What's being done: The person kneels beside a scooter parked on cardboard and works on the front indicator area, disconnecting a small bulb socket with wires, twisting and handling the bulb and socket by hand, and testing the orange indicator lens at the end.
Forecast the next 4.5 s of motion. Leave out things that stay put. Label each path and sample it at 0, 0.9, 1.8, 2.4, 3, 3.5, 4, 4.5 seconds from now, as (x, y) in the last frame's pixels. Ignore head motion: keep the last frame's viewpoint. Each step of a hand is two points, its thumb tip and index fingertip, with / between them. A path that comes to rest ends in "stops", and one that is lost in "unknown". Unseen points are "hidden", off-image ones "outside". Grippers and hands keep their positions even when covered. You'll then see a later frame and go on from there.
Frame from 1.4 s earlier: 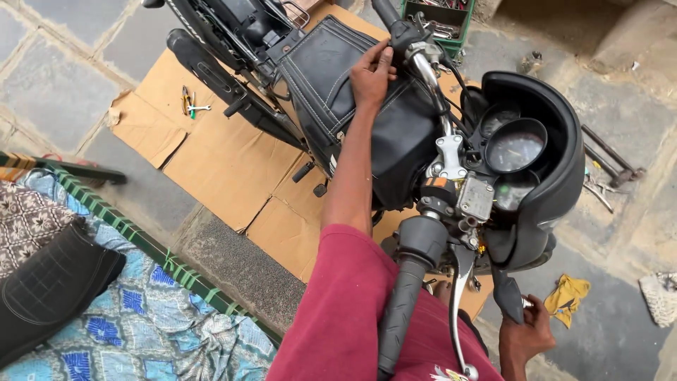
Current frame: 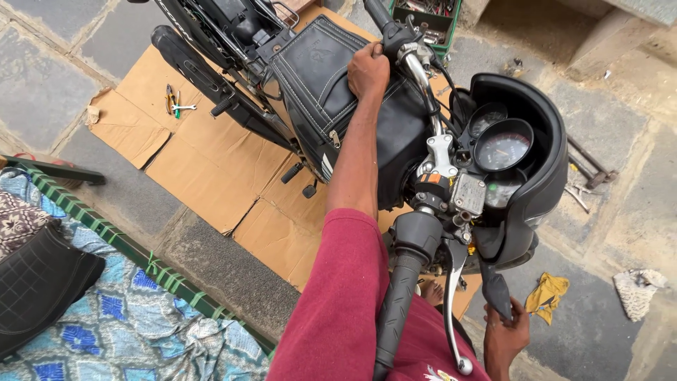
small white bulb socket with wires: hidden hidden (494, 299) (481, 304) stops
left hand: (377, 46)/(378, 41) (389, 46)/(386, 39) (388, 39)/(377, 26) (372, 45)/(370, 46) (320, 58)/(326, 67) (348, 39)/(338, 47) (356, 39)/(344, 42) (348, 44)/(347, 58)
right hand: (492, 303)/(510, 299) (492, 303)/(507, 299) (498, 308)/(512, 303) (495, 357)/(501, 357) outside (477, 373)/(473, 377) stops

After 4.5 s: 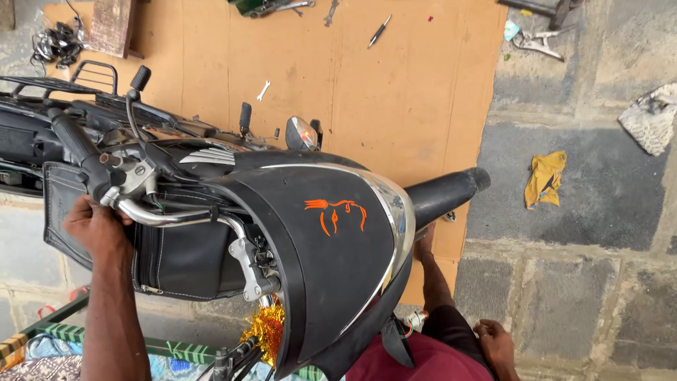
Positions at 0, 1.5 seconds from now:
right hand: (477, 321)/(480, 318) (309, 113)/(295, 123)

